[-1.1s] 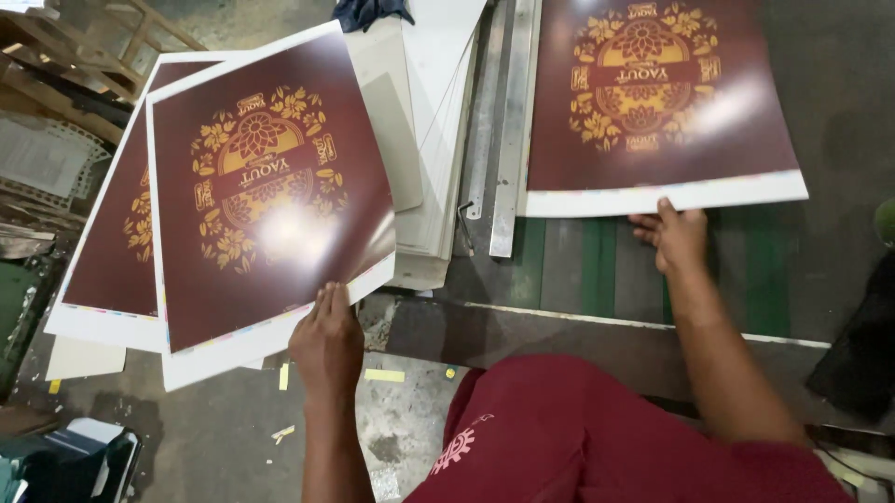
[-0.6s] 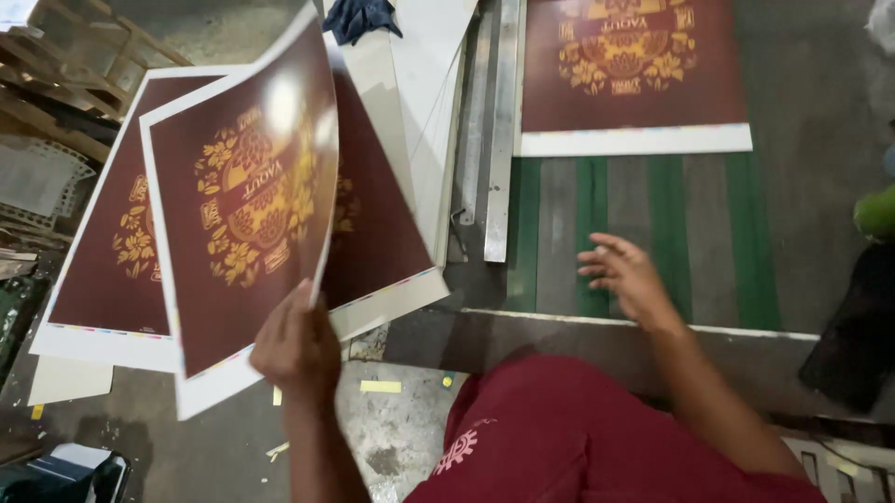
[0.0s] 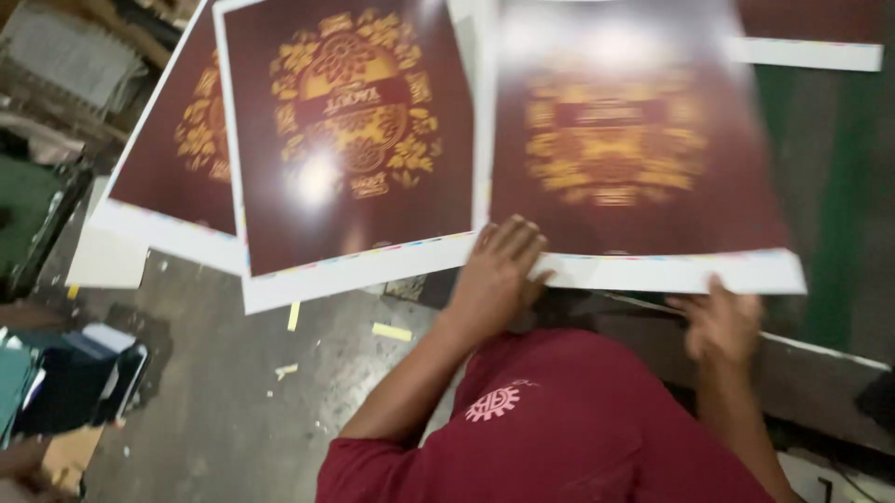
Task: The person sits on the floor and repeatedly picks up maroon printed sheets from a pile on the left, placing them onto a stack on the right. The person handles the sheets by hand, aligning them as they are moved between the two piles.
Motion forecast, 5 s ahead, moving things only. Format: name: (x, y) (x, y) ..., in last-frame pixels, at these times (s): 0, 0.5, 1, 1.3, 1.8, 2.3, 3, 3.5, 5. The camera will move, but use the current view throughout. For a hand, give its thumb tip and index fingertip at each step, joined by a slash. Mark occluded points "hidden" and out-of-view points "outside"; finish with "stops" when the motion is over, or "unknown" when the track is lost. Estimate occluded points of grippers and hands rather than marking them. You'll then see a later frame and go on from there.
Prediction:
maroon printed sheet: (618, 126) (715, 181) (716, 84) (716, 84) hidden hidden hidden hidden hidden
maroon printed sheet: (352, 119) (347, 129) (349, 118) (464, 104) (648, 149) (728, 184) (728, 147) (718, 106) hidden
maroon printed sheet: (179, 147) (179, 147) (179, 147) (179, 147) (179, 147) (179, 147) (293, 108) (480, 133) (706, 174)
left hand: (554, 278)/(541, 239) (403, 258)/(403, 223) (401, 249)/(412, 212) (517, 259)/(534, 215) (462, 233)/(440, 207) (321, 248)/(284, 227) (319, 216)/(316, 234) (585, 239)/(583, 237) (371, 208)/(360, 211)
right hand: (714, 275)/(718, 264) (795, 348)/(811, 332) (764, 257)/(769, 250) (639, 277)/(640, 255) (725, 300)/(734, 287) (815, 369)/(811, 360) (779, 291)/(781, 286) (598, 312)/(604, 265) (770, 363)/(781, 352)

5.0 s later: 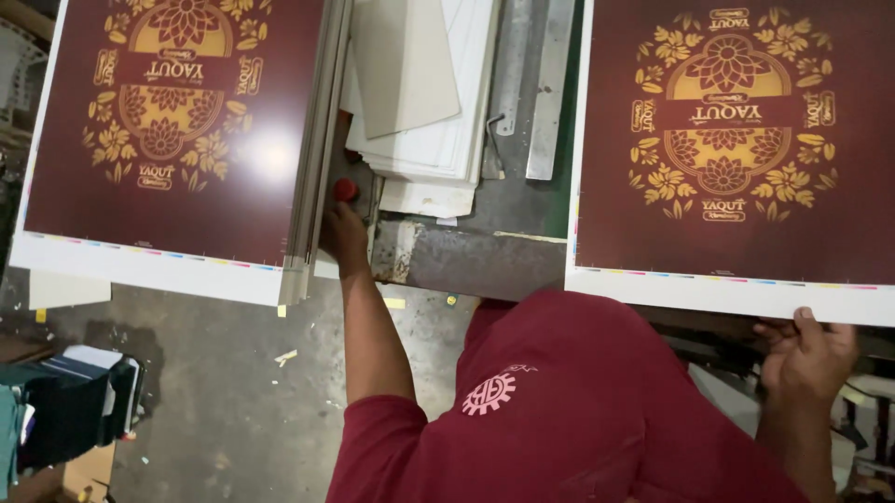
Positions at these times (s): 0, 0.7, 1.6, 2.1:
maroon printed sheet: (730, 126) outside outside outside
maroon printed sheet: (171, 98) (171, 98) (282, 90) (593, 39)
left hand: (340, 201)/(329, 206) (293, 258)/(225, 256) (415, 224)/(416, 219) (573, 236)/(568, 192)
right hand: (798, 310)/(809, 296) (782, 135)/(778, 129) (615, 231)/(605, 202) (674, 225)/(666, 218)

